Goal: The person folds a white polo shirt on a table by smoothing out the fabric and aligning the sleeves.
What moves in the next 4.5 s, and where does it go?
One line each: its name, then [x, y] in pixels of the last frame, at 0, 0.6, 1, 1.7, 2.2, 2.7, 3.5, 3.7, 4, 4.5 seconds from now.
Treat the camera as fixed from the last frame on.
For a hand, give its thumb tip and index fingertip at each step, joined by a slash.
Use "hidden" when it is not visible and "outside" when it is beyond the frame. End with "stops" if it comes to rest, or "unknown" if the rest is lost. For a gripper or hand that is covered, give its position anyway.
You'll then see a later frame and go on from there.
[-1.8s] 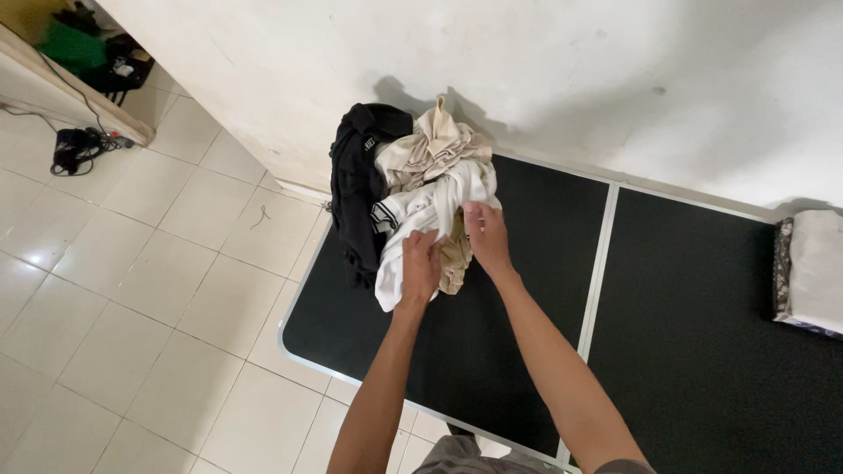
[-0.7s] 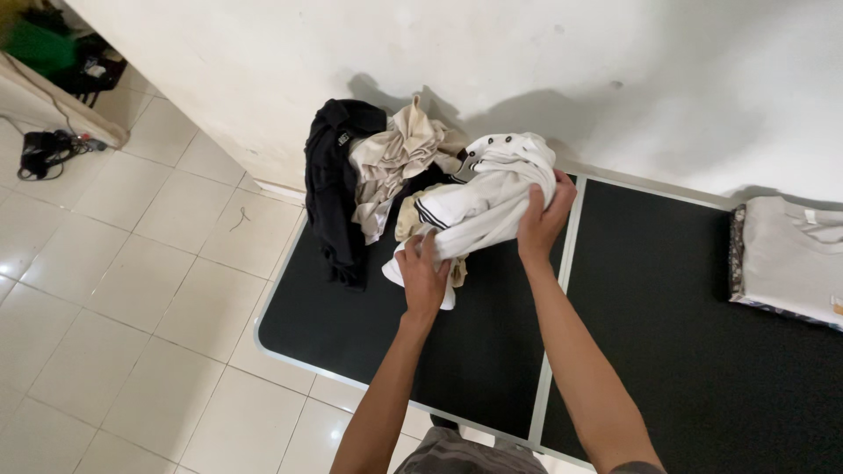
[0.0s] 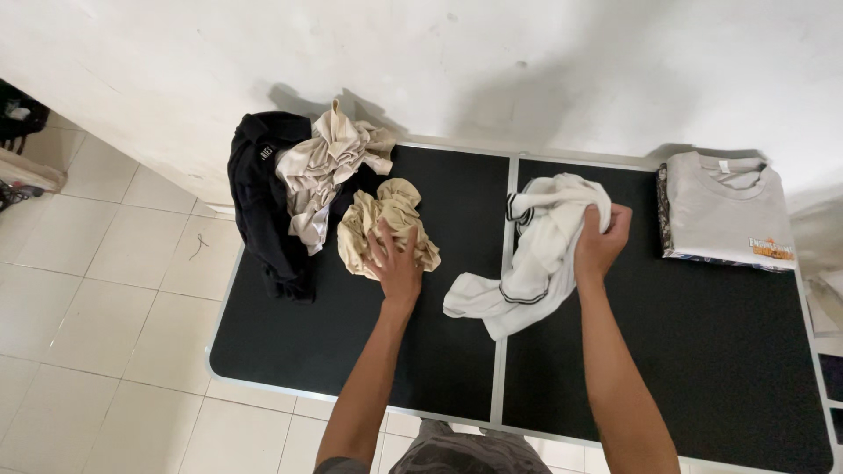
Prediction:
white polo shirt with black trim: [537, 257] [527, 293] [531, 305] [536, 308] [545, 301] [538, 298] [528, 292] [525, 293] [521, 297] [511, 296]
crumpled tan garment: [387, 232] [353, 232] stops
left hand: [420, 265]/[415, 227] [376, 247]/[367, 226] [425, 251]/[414, 217] [551, 321]/[516, 286] [547, 345]/[536, 307] [492, 305]/[485, 279] [540, 326]/[528, 309] [519, 320]/[517, 312] [497, 313]/[508, 309] [531, 327]/[522, 315]
right hand: [593, 205]/[598, 209] [542, 278]/[538, 260] [551, 284]/[547, 275] [559, 292]/[566, 281] [587, 295]/[588, 295] [608, 306]/[604, 302] [543, 354]/[538, 324] [544, 369]/[526, 339] [574, 312]/[581, 292] [553, 309]/[558, 297]

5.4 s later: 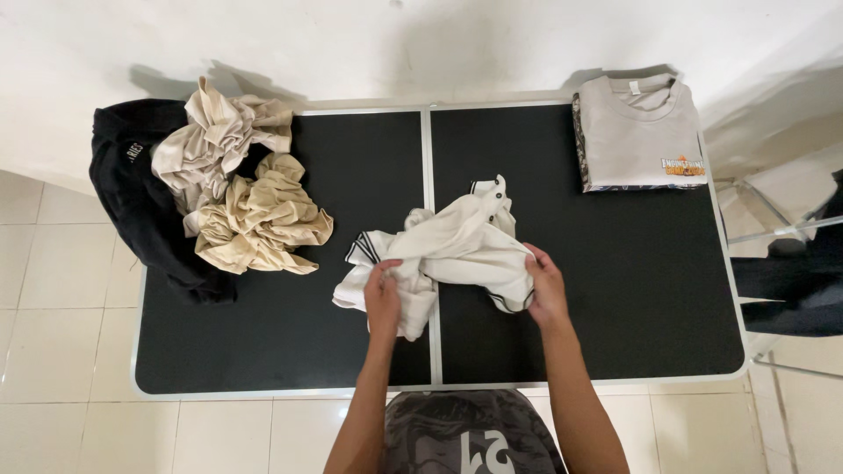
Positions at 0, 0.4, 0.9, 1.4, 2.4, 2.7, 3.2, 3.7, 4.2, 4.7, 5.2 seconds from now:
white polo shirt with black trim: [441, 257] [444, 257] [443, 258] [441, 262] [440, 250] [437, 250] [438, 254] [435, 268] [440, 269] [425, 269] [415, 266]
left hand: [388, 279]/[397, 264] [350, 242]/[347, 235] [409, 304]/[393, 265] [311, 252]/[326, 241] [362, 250]/[354, 243] [386, 258]/[362, 251] [452, 284]/[457, 286] [424, 274]/[439, 267] [413, 270]/[422, 266] [423, 307]/[424, 321] [338, 236]/[309, 236]
right hand: [528, 256]/[521, 246] [541, 248]/[537, 240] [506, 292]/[533, 247] [561, 258]/[551, 258] [562, 263]/[554, 253] [505, 315]/[495, 297] [486, 307]/[479, 287] [514, 268]/[519, 258] [540, 254]/[525, 256] [533, 258]/[515, 268] [457, 273]/[453, 255]

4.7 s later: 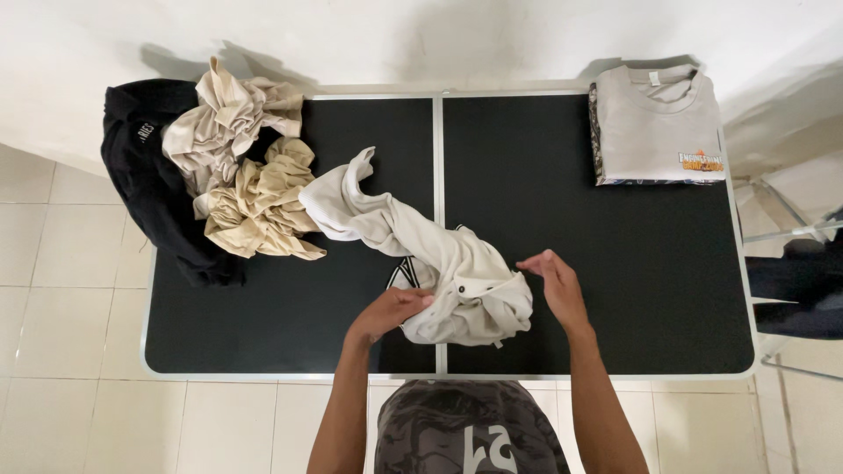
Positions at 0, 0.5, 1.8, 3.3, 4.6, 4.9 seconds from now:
white polo shirt with black trim: [435, 259] [424, 256] [467, 259] [465, 254] [454, 246] [452, 249]
left hand: [431, 297]/[432, 312] [348, 223]/[319, 222] [454, 255]/[447, 253] [386, 225]/[386, 222] [467, 275]/[470, 273] [466, 277]/[470, 277]
right hand: [544, 252]/[524, 262] [466, 264]/[463, 246] [467, 255]/[459, 253] [509, 270]/[516, 266] [484, 274]/[485, 262] [483, 273]/[483, 262]

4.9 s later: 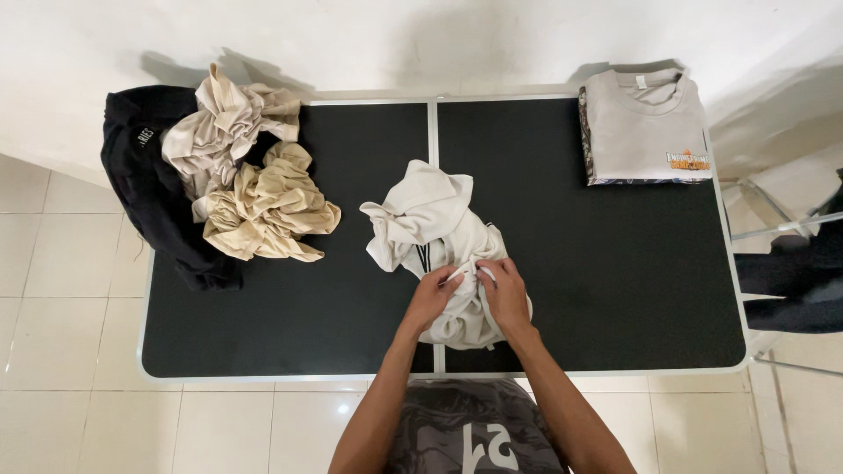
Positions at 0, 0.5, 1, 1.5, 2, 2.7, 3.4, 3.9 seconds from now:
right hand: [479, 274]/[478, 263] [475, 282]/[477, 278] stops

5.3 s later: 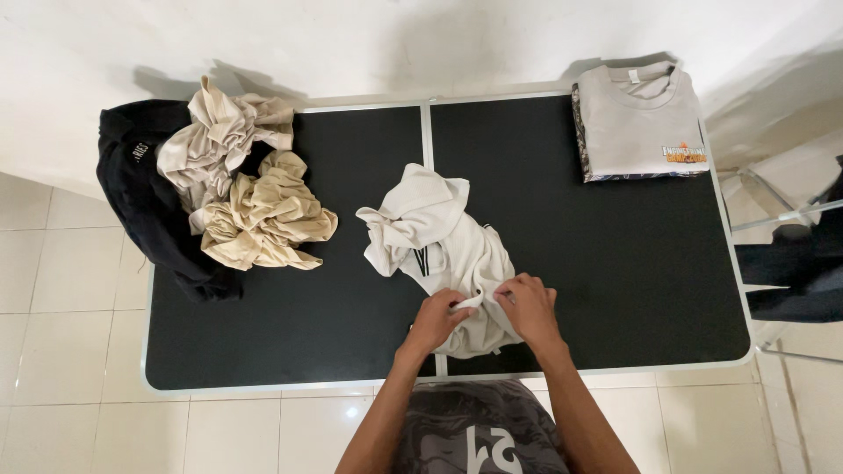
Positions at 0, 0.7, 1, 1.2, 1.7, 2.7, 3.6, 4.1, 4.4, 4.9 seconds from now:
left hand: [473, 312]/[465, 303] [470, 301]/[460, 302] [480, 302]/[481, 303] [476, 296]/[471, 297] [476, 300]/[477, 295] [474, 294]/[475, 287] [469, 295]/[476, 285] [470, 290]/[475, 280] [469, 285]/[472, 286] [470, 284]/[468, 288]
right hand: [498, 299]/[499, 297] [497, 299]/[500, 295] [492, 288]/[492, 286] [487, 294]/[488, 291] [491, 294]/[493, 287] [484, 294]/[485, 286] [476, 297]/[480, 277] [486, 285]/[484, 278] [483, 284]/[479, 279] [479, 284]/[475, 281]

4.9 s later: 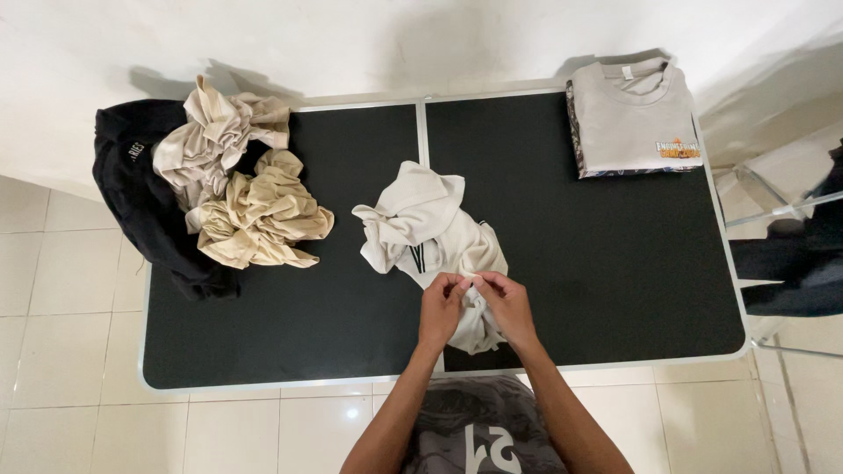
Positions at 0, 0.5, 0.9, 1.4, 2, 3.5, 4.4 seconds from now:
left hand: [467, 281]/[466, 285] [463, 278]/[461, 279] [460, 280]/[454, 264] [460, 283]/[444, 272] [453, 274]/[446, 274] [462, 289]/[463, 284] [472, 303]/[468, 292]
right hand: [476, 281]/[472, 278] [473, 277]/[470, 278] [470, 280]/[465, 273] [482, 290]/[479, 282] [472, 299]/[483, 291] [477, 292]/[475, 284] [480, 290]/[484, 286]

